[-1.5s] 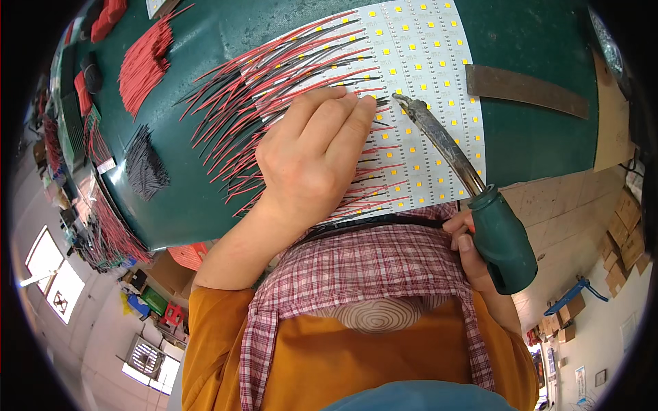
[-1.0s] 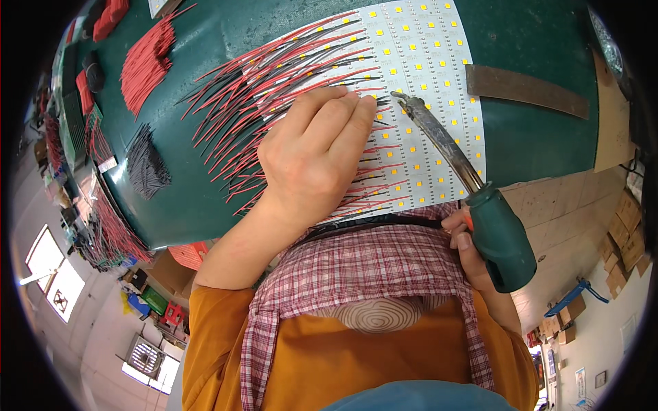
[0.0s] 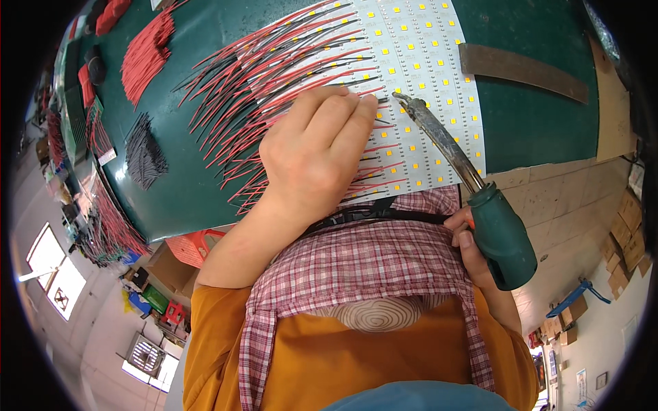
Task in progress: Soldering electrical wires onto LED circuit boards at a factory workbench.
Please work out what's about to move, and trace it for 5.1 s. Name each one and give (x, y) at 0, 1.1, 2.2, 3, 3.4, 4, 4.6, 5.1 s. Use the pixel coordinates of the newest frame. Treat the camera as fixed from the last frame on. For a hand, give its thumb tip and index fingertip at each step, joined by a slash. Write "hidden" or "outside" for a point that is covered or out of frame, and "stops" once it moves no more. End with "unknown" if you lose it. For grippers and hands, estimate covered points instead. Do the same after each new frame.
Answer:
green soldering gun: (486, 200) (483, 202) (488, 201) (475, 208) (486, 203) (481, 209) (472, 211) (493, 196)
small bunch of black wires: (380, 101) (381, 111) (359, 120) (378, 113) (374, 111) (381, 125) (382, 124) hidden
left hand: (357, 124)/(368, 99) (357, 136)/(370, 109) (338, 135)/(348, 100) (356, 136)/(367, 113) (354, 135)/(364, 112) (359, 143)/(371, 126) (356, 140)/(374, 127) (370, 155)/(378, 133)
right hand: (453, 233)/(462, 209) (452, 231)/(454, 212) (458, 230)/(458, 214) (453, 228)/(456, 221) (451, 232)/(453, 217) (450, 236)/(447, 225) (452, 230)/(452, 222) (461, 230)/(462, 222)

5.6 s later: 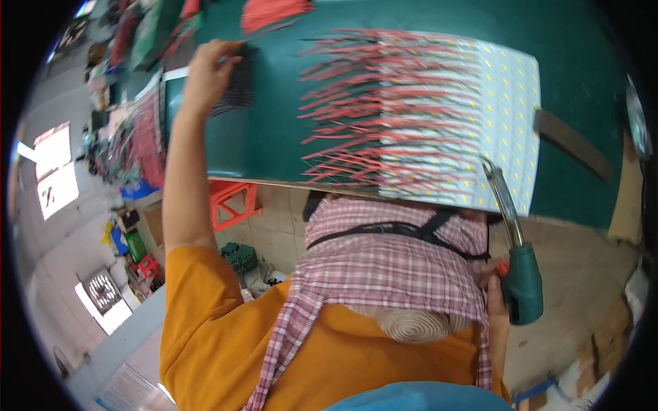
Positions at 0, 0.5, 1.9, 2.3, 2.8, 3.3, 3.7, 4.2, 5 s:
green soldering gun: (520, 252) (515, 260) (504, 273) (501, 283) (495, 281) (514, 265) (558, 197) (549, 199) (562, 212)
few black wires: (234, 57) (256, 77) (464, 179) (460, 190) (463, 191) (460, 196) (460, 59) (490, 80) hidden
left hand: (232, 58)/(235, 46) (278, 71)/(287, 58) (442, 184)/(456, 176) (432, 190)/(453, 189) (440, 198)/(456, 188) (436, 202)/(453, 194) (435, 83)/(449, 73) (469, 86)/(481, 79) (463, 105)/(471, 97)
right hand: (486, 276)/(491, 261) (489, 281)/(493, 258) (471, 287)/(482, 272) (473, 294)/(479, 285) (476, 291)/(481, 281) (486, 286)/(493, 272) (518, 237)/(524, 211) (509, 228)/(510, 214) (521, 245)/(532, 220)

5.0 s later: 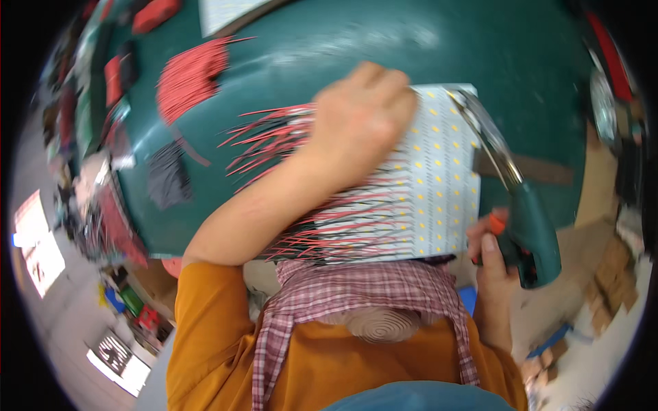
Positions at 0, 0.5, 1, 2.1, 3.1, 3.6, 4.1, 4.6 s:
green soldering gun: (523, 195) (512, 193) (502, 198) (503, 188) (493, 210) (509, 209) (503, 209) (501, 200)
small bunch of red wires: hidden (195, 65) (222, 50) (366, 65) (425, 111) (421, 108) (421, 114) (422, 101)
left hand: (398, 114)/(404, 103) (185, 60)/(195, 39) (214, 49)/(219, 40) (338, 73)/(360, 64) (405, 121)/(415, 110) (404, 121)/(412, 111) (401, 123)/(414, 113) (400, 120)/(414, 104)
right hand: (484, 236)/(493, 207) (483, 237)/(494, 212) (472, 237)/(482, 210) (469, 231)/(471, 212) (463, 253)/(464, 233) (473, 247)/(472, 234) (466, 246)/(465, 235) (462, 240)/(462, 231)

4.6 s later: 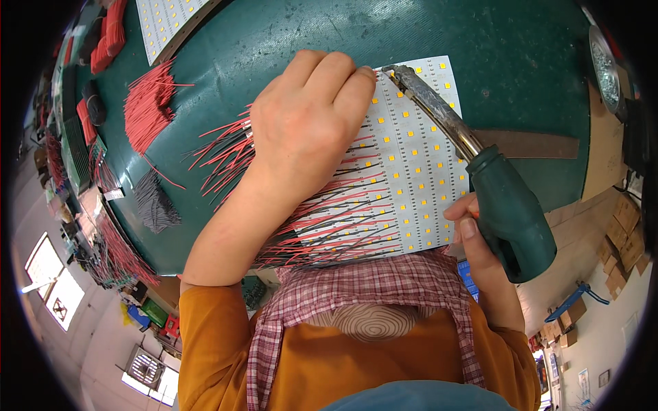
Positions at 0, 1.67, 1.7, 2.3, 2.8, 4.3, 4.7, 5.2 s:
green soldering gun: (490, 170) (487, 168) (487, 168) (626, 187) (584, 168) (502, 189) (496, 198) (504, 198)
small bunch of red wires: (374, 71) hidden hidden hidden hidden (387, 97) (392, 107) (394, 105)
left hand: (351, 97)/(362, 76) (356, 99)/(369, 75) (356, 99)/(369, 75) (357, 95)/(368, 74) (334, 103)/(357, 84) (364, 112)/(376, 97) (365, 124)/(381, 107) (372, 120)/(383, 104)
right hand: (450, 220)/(448, 209) (452, 223)/(448, 208) (452, 223)/(447, 208) (581, 215)/(584, 191) (543, 224)/(547, 178) (466, 237)/(463, 223) (459, 241)/(457, 232) (464, 245)/(462, 230)

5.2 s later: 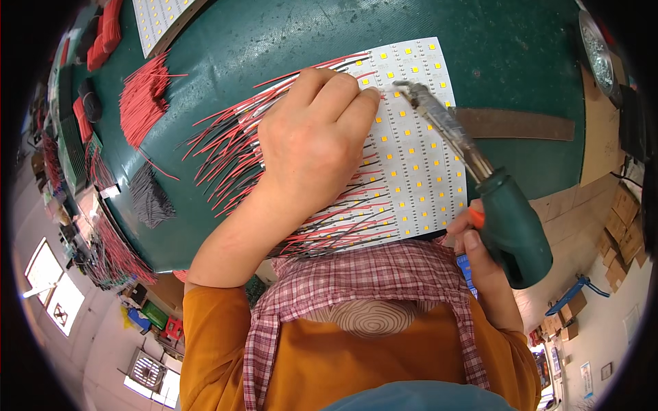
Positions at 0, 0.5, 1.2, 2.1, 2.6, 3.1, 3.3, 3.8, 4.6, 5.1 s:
green soldering gun: (498, 187) (486, 195) (487, 196) (462, 207) (471, 199) (467, 206) (467, 210) (462, 210) (486, 183) (487, 181)
small bunch of red wires: (380, 96) (380, 107) (377, 104) (376, 113) (365, 109) (370, 119) (376, 121) (379, 123) hidden hidden
left hand: (358, 111)/(369, 95) (353, 125)/(367, 111) (356, 124)/(366, 110) (355, 136)/(366, 118) (331, 131)/(343, 114) (347, 139)/(360, 126) (354, 140)/(367, 124) (358, 147)/(371, 126) (299, 102)/(302, 85) (118, 65)/(114, 55)
right hand: (458, 236)/(456, 220) (450, 237)/(450, 224) (448, 239)/(448, 225) (445, 231)/(443, 220) (443, 234)/(441, 224) (438, 238)/(441, 221) (440, 240)/(440, 227) (438, 235)/(440, 226) (459, 226)/(467, 194) (457, 225)/(464, 195)

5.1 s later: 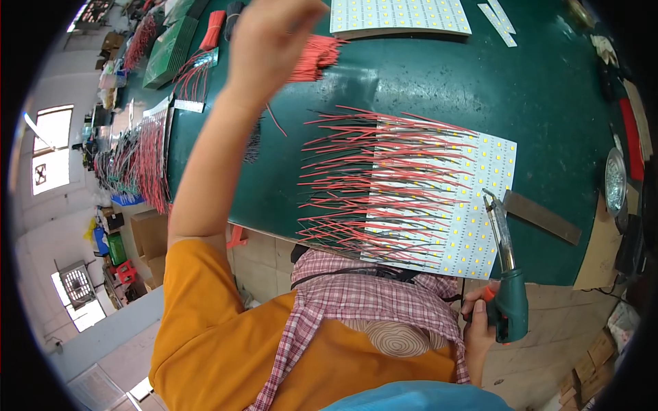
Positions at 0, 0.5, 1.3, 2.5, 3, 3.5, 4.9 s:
green soldering gun: (510, 273) (506, 270) (499, 278) (477, 299) (483, 298) (474, 310) (470, 313)
small bunch of red wires: (314, 48) (313, 44) (329, 49) (462, 215) (461, 215) (459, 227) (457, 234)
left hand: (321, 22)/(327, 11) (307, 42)/(316, 36) (306, 47)/(307, 43) (440, 216)/(457, 212) (442, 217)/(454, 211) (440, 228)/(452, 222) (439, 236)/(451, 232)
right hand: (477, 300)/(489, 279) (473, 297)/(483, 277) (464, 299)/(471, 283) (451, 313)/(451, 308) (453, 315)/(457, 305) (441, 325)/(444, 313) (444, 326)/(446, 322)

